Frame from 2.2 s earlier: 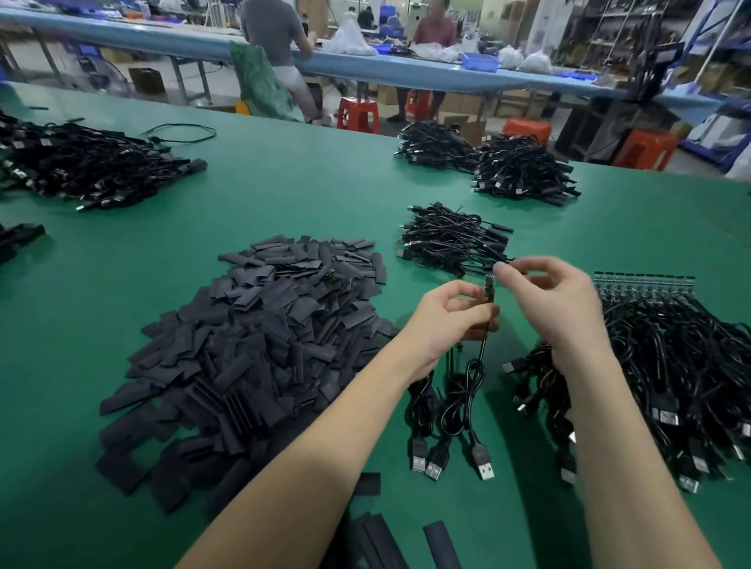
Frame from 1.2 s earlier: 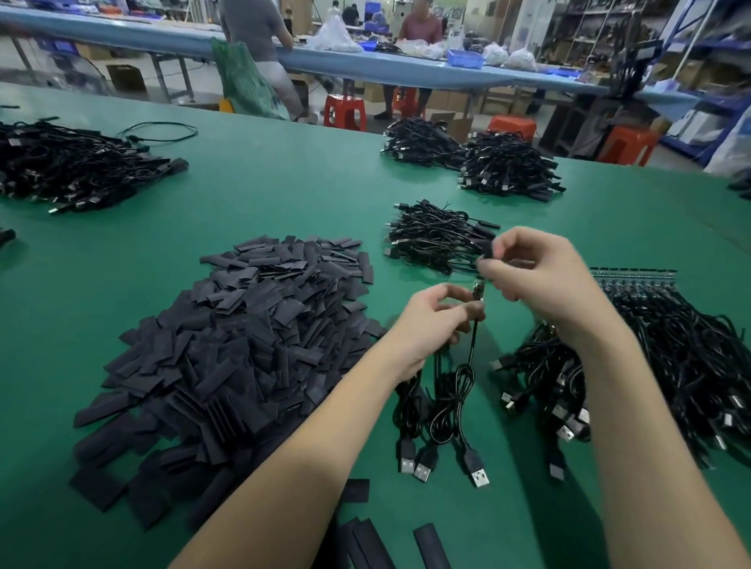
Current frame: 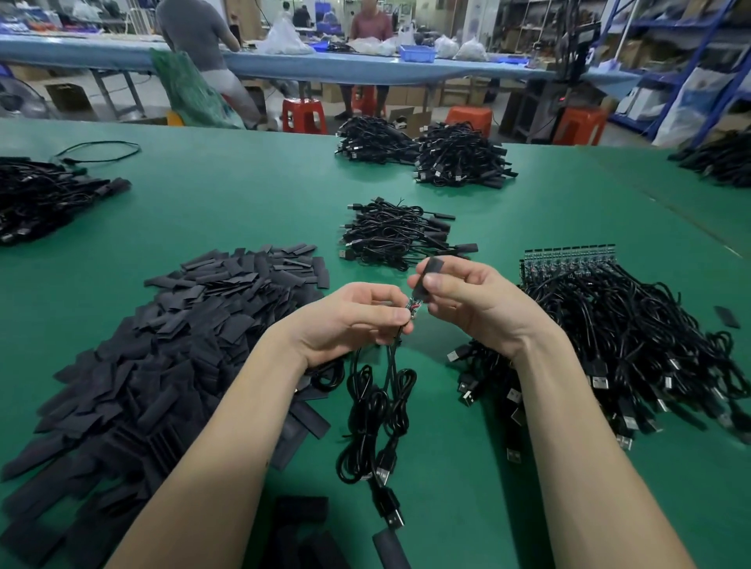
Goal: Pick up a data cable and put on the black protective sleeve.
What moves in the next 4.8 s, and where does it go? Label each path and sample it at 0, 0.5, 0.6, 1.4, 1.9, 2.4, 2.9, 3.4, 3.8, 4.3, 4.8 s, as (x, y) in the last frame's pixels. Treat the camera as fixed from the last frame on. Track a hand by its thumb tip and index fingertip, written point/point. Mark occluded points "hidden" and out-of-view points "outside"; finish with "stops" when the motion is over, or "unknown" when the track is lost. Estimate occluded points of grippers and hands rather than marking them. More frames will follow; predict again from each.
black bundled USB cable: (399, 393) (360, 363) (360, 362) (358, 355) (359, 348) (359, 354) (399, 267) (413, 203) (408, 221) hidden hidden
black protective sleeve: (427, 279) (442, 259) (443, 259) (430, 268) (417, 266) (417, 269) (459, 250) hidden hidden hidden hidden
black bundled USB cable: (391, 425) (391, 425) (391, 425) (391, 425) (391, 425) (391, 425) (391, 425) (391, 425) (391, 425) (391, 425) (399, 399)
left hand: (407, 320)/(407, 316) (412, 294)/(407, 278) (411, 294)/(411, 281) (414, 292)/(410, 282) (411, 281)/(405, 273) (414, 283)/(408, 279) (407, 285)/(390, 266) (421, 205)/(419, 196) (421, 230)/(410, 222) (423, 231)/(405, 228) (385, 263)/(370, 292)
right hand: (422, 281)/(414, 269) (435, 261)/(427, 257) (434, 260)/(429, 259) (425, 272)/(416, 268) (418, 254)/(423, 240) (418, 257)/(422, 245) (480, 231)/(486, 227) (441, 253)/(457, 242) (432, 266)/(437, 261) (416, 284)/(416, 285) (386, 329)/(377, 322)

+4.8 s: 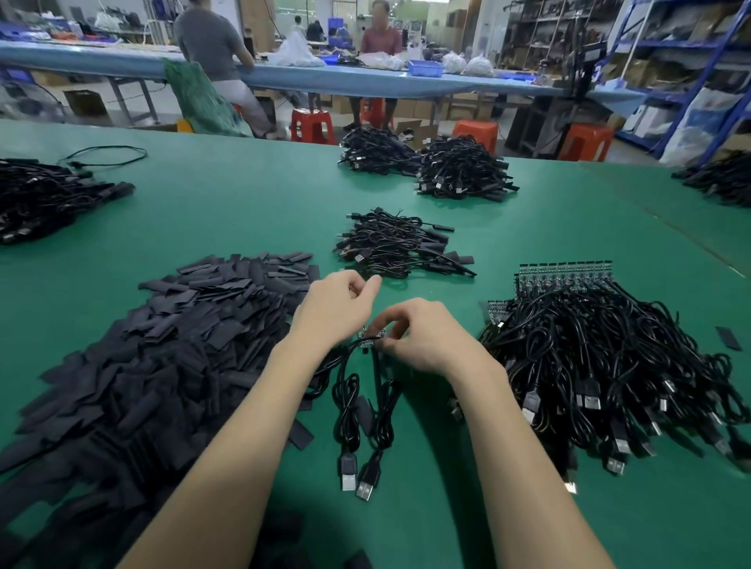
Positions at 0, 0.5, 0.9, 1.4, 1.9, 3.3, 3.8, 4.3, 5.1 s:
black bundled USB cable: (385, 413) (388, 387) (386, 391) (386, 409) (392, 348) (390, 353) (388, 353) (386, 354) (389, 368)
black protective sleeve: hidden hidden hidden hidden hidden hidden hidden (412, 276) (445, 263)
black bundled USB cable: (346, 411) (356, 396) (355, 395) (357, 406) (379, 426) stops
black bundled USB cable: (322, 375) (328, 360) (326, 356) (331, 361) (360, 405) stops
left hand: (378, 274)/(362, 302) (390, 287)/(386, 288) (394, 285)/(395, 286) (400, 299)/(407, 301) (385, 270)/(383, 274) (393, 293)/(399, 284) unknown
right hand: (376, 340)/(367, 333) (391, 300)/(388, 293) (387, 286)/(393, 290) (393, 306)/(393, 302) (409, 247)/(425, 238) (314, 265)/(313, 272) (290, 311)/(285, 305) (412, 259)/(421, 265) (443, 262)/(441, 250)

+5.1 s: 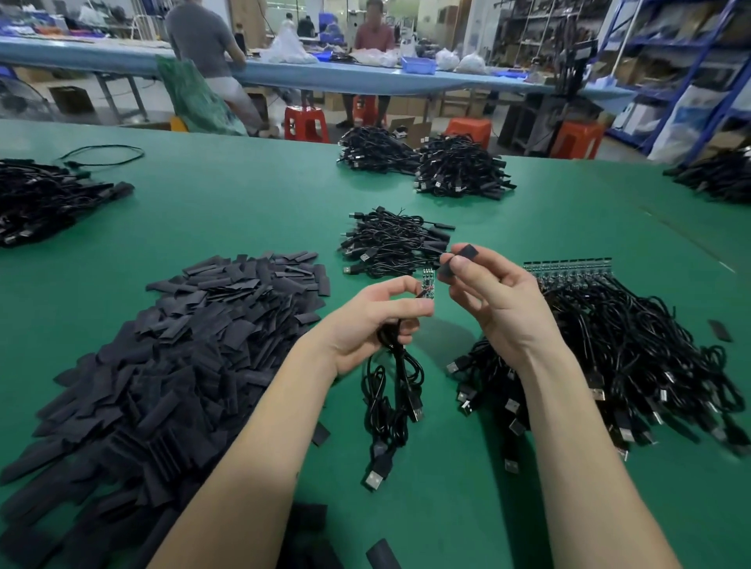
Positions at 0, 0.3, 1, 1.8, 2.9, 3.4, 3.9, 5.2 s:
black bundled USB cable: (405, 364) (405, 365) (404, 372) (404, 379) (402, 341) (402, 342) (405, 343) (410, 339)
black protective sleeve: (456, 262) (457, 262) (455, 274) (457, 299) (463, 267) (457, 270) (459, 269) (443, 278)
left hand: (434, 312)/(424, 299) (438, 320)/(430, 307) (435, 334)/(435, 321) (428, 350)/(428, 340) (429, 291)/(434, 277) (430, 293)/(434, 283) (435, 294)/(439, 283) (432, 292)/(432, 281)
right hand: (456, 261)/(452, 249) (458, 262)/(455, 248) (452, 275)/(449, 261) (451, 303)/(446, 287) (458, 263)/(453, 258) (450, 265)/(444, 264) (455, 260)/(445, 262) (444, 271)/(431, 275)

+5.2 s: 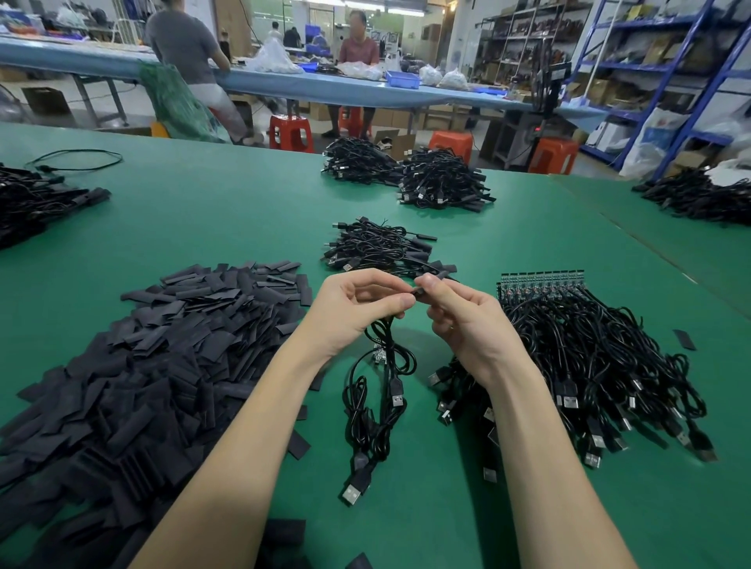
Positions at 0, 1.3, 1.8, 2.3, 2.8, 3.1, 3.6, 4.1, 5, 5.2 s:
right hand: (424, 282)/(412, 286) (421, 278)/(412, 278) (423, 282)/(423, 275) (424, 282)/(424, 275) (425, 276)/(426, 259) (426, 275)/(429, 256) (428, 279)/(432, 261) (428, 275)/(431, 256) (433, 274)/(434, 264) (428, 271)/(430, 259)

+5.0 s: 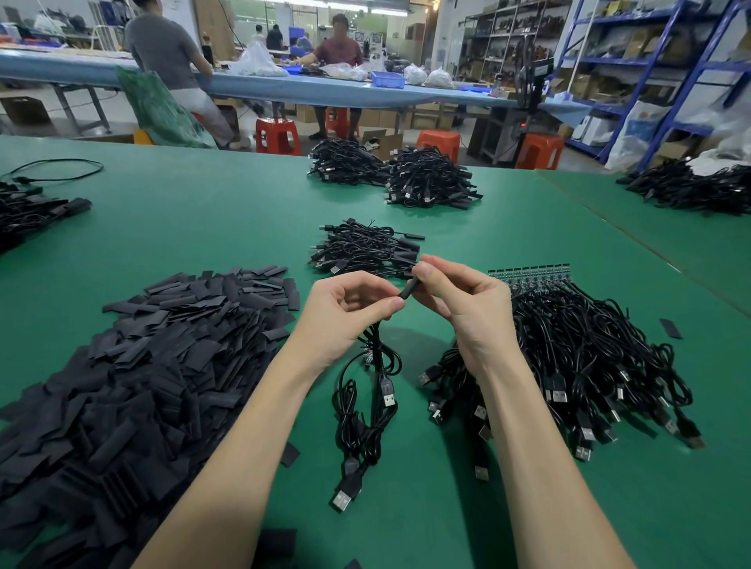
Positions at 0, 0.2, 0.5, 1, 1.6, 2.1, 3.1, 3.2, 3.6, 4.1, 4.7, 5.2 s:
black bundled USB cable: (381, 352) (382, 350) (382, 350) (383, 347) (387, 343) (389, 324) (355, 247) stops
black protective sleeve: (410, 287) (408, 285) (406, 280) (409, 277) (410, 281) (412, 268) hidden hidden hidden hidden hidden hidden
black bundled USB cable: (366, 440) (366, 440) (366, 440) (366, 440) (366, 440) (366, 440) (366, 440) (366, 440) (377, 427) (394, 396) stops
black bundled USB cable: (345, 411) (345, 411) (345, 411) (345, 411) (345, 411) (345, 411) (345, 411) (345, 411) (346, 411) (357, 391) (355, 392) (363, 393)
left hand: (403, 305)/(401, 294) (402, 303)/(398, 292) (402, 300)/(398, 290) (401, 300)/(398, 289) (405, 299)/(403, 291) (403, 278)/(402, 272) (373, 286)/(373, 280) (364, 298)/(366, 294) (364, 306)/(361, 307) (375, 298)/(368, 302) (380, 295)/(383, 294) (382, 295)/(386, 298)
right hand: (418, 273)/(420, 263) (413, 271)/(415, 259) (409, 274)/(412, 255) (413, 271)/(423, 247) (414, 274)/(423, 252) (422, 266)/(443, 242) (394, 307)/(388, 305) (377, 335)/(374, 327) (375, 345)/(391, 329) (384, 307)/(393, 301) (382, 287)/(381, 294) (389, 290)/(387, 300)

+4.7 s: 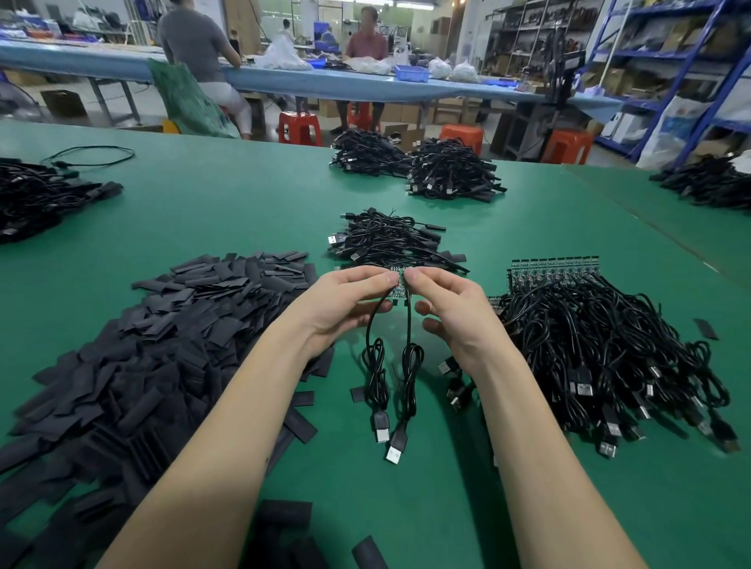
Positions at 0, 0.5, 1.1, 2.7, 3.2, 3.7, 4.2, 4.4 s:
black bundled USB cable: (410, 375) (414, 376) (409, 367) (388, 359) stops
black protective sleeve: hidden hidden hidden (402, 240) (444, 254) (444, 256) (440, 262) (442, 265)
left hand: (402, 278)/(404, 278) (404, 278)/(408, 282) (411, 271)/(408, 274) (399, 293)/(390, 285) (407, 295)/(387, 289) (406, 296)/(384, 287) (406, 301)/(384, 288) (407, 306)/(385, 289)
right hand: (404, 271)/(403, 279) (412, 274)/(410, 283) (419, 264)/(418, 273) (403, 239)/(403, 236) (441, 260)/(438, 253) (444, 262)/(439, 255) (441, 268)/(435, 260) (443, 272)/(436, 263)

